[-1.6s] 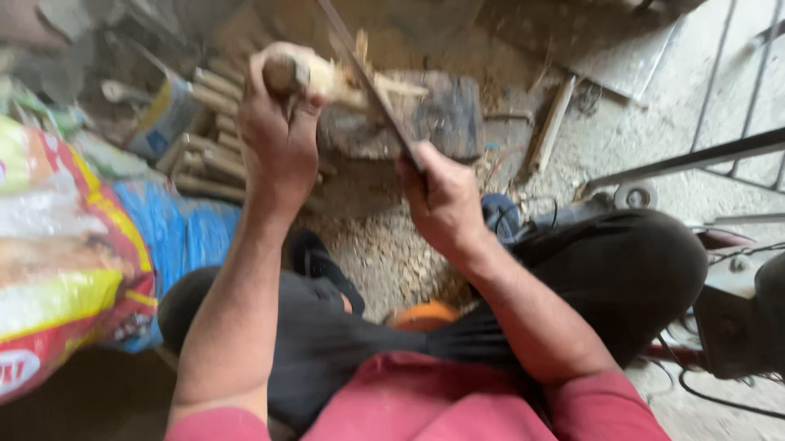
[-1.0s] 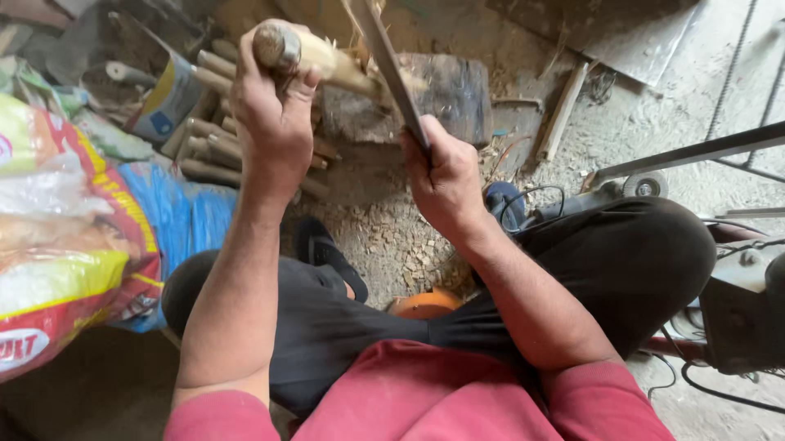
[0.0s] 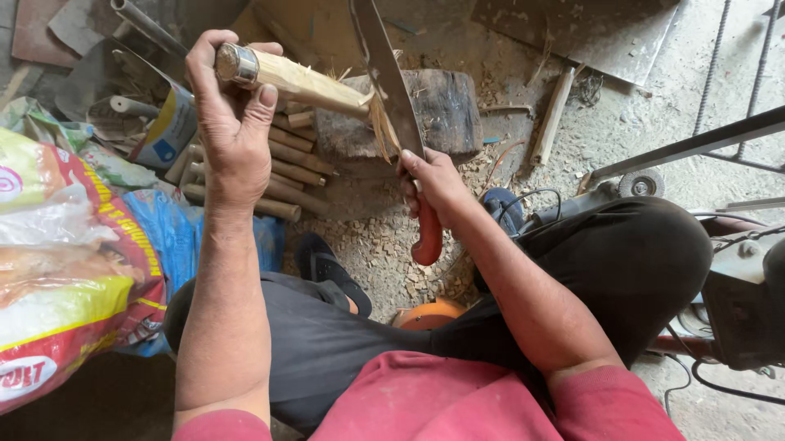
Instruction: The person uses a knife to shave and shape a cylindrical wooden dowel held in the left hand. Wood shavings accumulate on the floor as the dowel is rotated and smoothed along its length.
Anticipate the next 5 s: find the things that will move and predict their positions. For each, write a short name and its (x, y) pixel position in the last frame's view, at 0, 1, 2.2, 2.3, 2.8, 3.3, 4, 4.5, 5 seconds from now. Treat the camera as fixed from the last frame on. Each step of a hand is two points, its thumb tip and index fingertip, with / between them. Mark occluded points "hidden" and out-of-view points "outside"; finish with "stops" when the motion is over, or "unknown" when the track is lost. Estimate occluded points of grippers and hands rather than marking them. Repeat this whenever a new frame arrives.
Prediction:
wooden dowel with metal ferrule: (303, 83) (316, 91) (320, 90) (316, 98) (311, 87) (318, 80) (307, 82) (309, 86) (313, 91)
long knife with red handle: (401, 116) (380, 108) (357, 102) (361, 116) (360, 111) (354, 115) (371, 105) (363, 111) (367, 113)
left hand: (272, 88)/(231, 42) (294, 97)/(264, 73) (303, 95)/(269, 66) (302, 101)/(274, 80) (300, 98)/(272, 72) (302, 97)/(270, 73) (296, 88)/(261, 61) stops
right hand: (405, 156)/(404, 174) (390, 166)/(391, 169) (391, 172)/(394, 176) (393, 175)/(393, 173) (388, 170)/(389, 165) (382, 158)/(385, 157) (394, 161)/(397, 167) (397, 170)/(403, 170) (394, 169)/(397, 175)

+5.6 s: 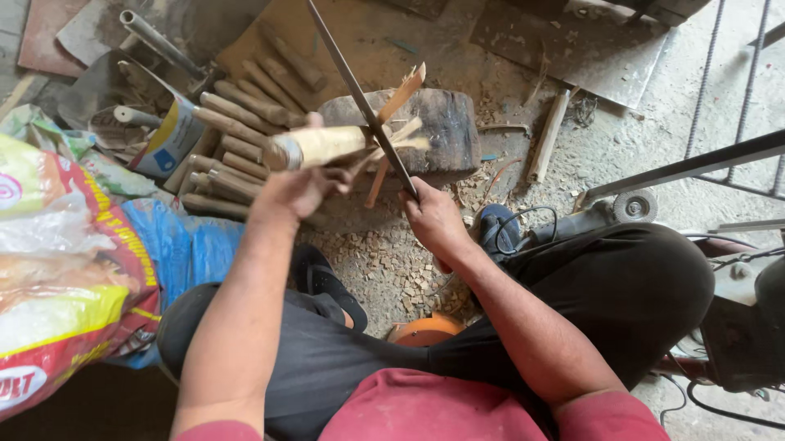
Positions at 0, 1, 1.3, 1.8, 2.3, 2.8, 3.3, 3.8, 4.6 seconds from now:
wooden dowel with metal ferrule: (329, 145) (320, 105) (316, 121) (320, 115) (305, 110) (306, 124) (316, 118) (316, 118) (303, 131)
long knife with red handle: (374, 125) (385, 113) (367, 127) (379, 126) (356, 124) (355, 136) (403, 130) (353, 117) (347, 133)
left hand: (310, 121)/(326, 123) (312, 115)/(289, 76) (309, 129)/(278, 87) (316, 119)/(282, 86) (312, 109)/(277, 80) (309, 123)/(277, 95) (313, 121)/(280, 90) (321, 134)/(284, 105) (315, 123)/(278, 94)
right hand: (405, 193)/(406, 201) (413, 198)/(405, 202) (401, 209)/(398, 208) (394, 192)/(391, 192) (388, 192)/(392, 197) (386, 194)/(387, 198) (410, 187)/(404, 192) (390, 197)/(386, 185) (388, 191)/(391, 188)

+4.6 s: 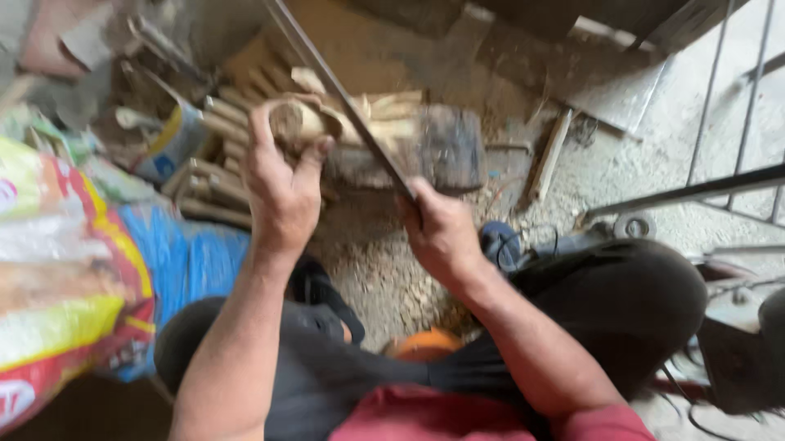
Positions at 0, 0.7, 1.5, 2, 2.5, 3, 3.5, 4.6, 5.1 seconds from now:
wooden dowel with metal ferrule: (324, 127) (330, 116) (335, 113) (335, 123) (332, 120) (343, 119) (340, 122) (348, 125) (350, 119)
long knife with red handle: (363, 132) (382, 127) (371, 127) (366, 131) (397, 133) (378, 137) (381, 128) (386, 134) (399, 134)
left hand: (337, 121)/(301, 88) (336, 118)/(303, 90) (348, 131)/(305, 94) (344, 122)/(299, 86) (329, 127)/(290, 98) (345, 126)/(301, 93) (350, 120)/(306, 85) (353, 127)/(311, 102) (337, 140)/(309, 101)
right hand: (401, 195)/(404, 192) (407, 182)/(416, 182) (395, 189)/(400, 189) (400, 194)/(401, 188) (412, 186)/(413, 181) (400, 187)/(404, 179) (400, 179)/(411, 178) (404, 181)/(412, 178) (413, 188)/(412, 196)

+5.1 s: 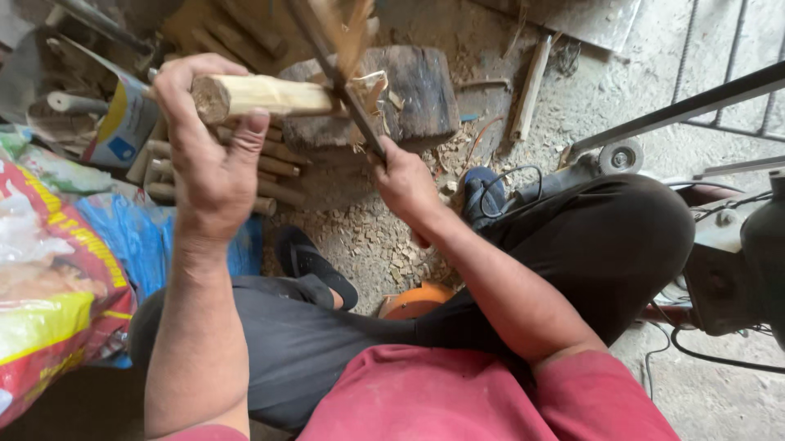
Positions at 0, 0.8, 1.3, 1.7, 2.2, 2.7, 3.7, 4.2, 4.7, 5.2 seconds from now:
wooden dowel with metal ferrule: (270, 97) (301, 93) (284, 100) (284, 113) (286, 110) (272, 123) (279, 102) (284, 96) (278, 101) (272, 97)
long knife with red handle: (352, 103) (372, 88) (342, 94) (324, 110) (364, 106) (301, 118) (333, 109) (327, 117) (333, 102) (350, 98)
left hand: (255, 123)/(222, 83) (301, 100)/(281, 47) (268, 108)/(224, 53) (280, 121)/(243, 85) (280, 124)/(237, 88) (277, 126)/(238, 96) (273, 107)/(226, 80) (279, 110)/(233, 84) (286, 110)/(239, 82) (273, 107)/(226, 87)
right hand: (377, 160)/(378, 168) (390, 168)/(382, 168) (374, 173)/(371, 176) (366, 188)/(365, 191) (375, 186)/(372, 182) (344, 182)/(352, 182) (365, 171)/(367, 167) (357, 168)/(360, 161) (357, 153)/(364, 151) (376, 154)/(373, 161)

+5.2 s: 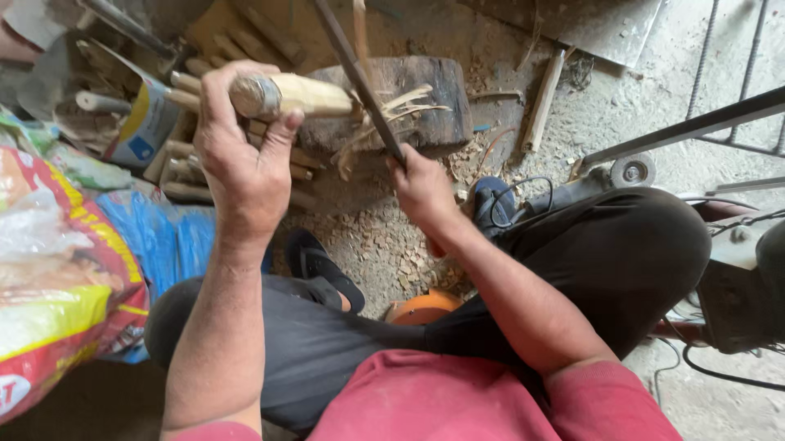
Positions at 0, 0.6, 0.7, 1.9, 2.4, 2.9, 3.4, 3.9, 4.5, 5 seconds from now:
wooden dowel with metal ferrule: (304, 97) (309, 100) (308, 100) (289, 96) (305, 109) (293, 107) (292, 107) (296, 91) (307, 105) (308, 115)
long knife with red handle: (372, 105) (342, 115) (332, 119) (370, 108) (325, 122) (337, 121) (354, 124) (350, 107) (366, 113) (338, 116)
left hand: (305, 107)/(263, 86) (305, 109)/(264, 90) (300, 105)/(259, 89) (260, 100)/(222, 62) (283, 104)/(256, 83) (294, 116)/(250, 85) (306, 131)/(268, 94) (303, 108)/(264, 72) (312, 116)/(276, 79) (313, 124)/(272, 88)
right hand: (394, 160)/(390, 166) (379, 170)/(387, 173) (379, 174)/(384, 173) (392, 170)/(394, 170) (367, 184)/(376, 184) (372, 190)/(374, 196) (359, 181)/(355, 192) (363, 169)/(355, 171) (373, 166)/(371, 175) (367, 162)/(379, 168)

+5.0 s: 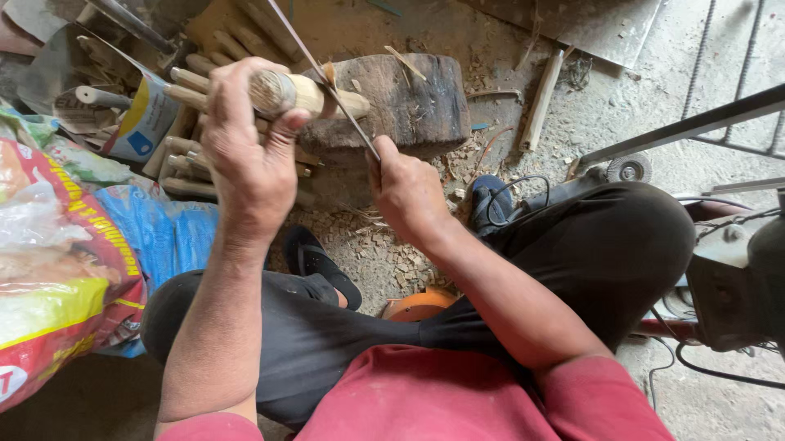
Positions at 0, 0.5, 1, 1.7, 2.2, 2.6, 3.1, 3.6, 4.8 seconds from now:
wooden dowel with metal ferrule: (309, 97) (308, 118) (272, 58) (289, 86) (307, 106) (307, 103) (305, 98) (302, 94) (320, 90)
long knife with red handle: (339, 100) (327, 109) (358, 109) (361, 106) (333, 105) (338, 102) (347, 99) (361, 102) (364, 105)
left hand: (314, 106)/(272, 68) (256, 73)/(310, 106) (281, 68)/(276, 48) (276, 106)/(242, 57) (305, 117)/(270, 74) (306, 105)/(263, 58) (323, 102)/(281, 48) (314, 96)/(276, 53) (320, 118)/(281, 82)
right hand: (367, 148)/(379, 155) (376, 169)/(386, 171) (404, 185)/(411, 193) (387, 169)/(387, 170) (363, 161)/(374, 157) (365, 157)/(372, 156) (376, 160)/(379, 155) (363, 151)/(353, 128) (380, 159)/(384, 155)

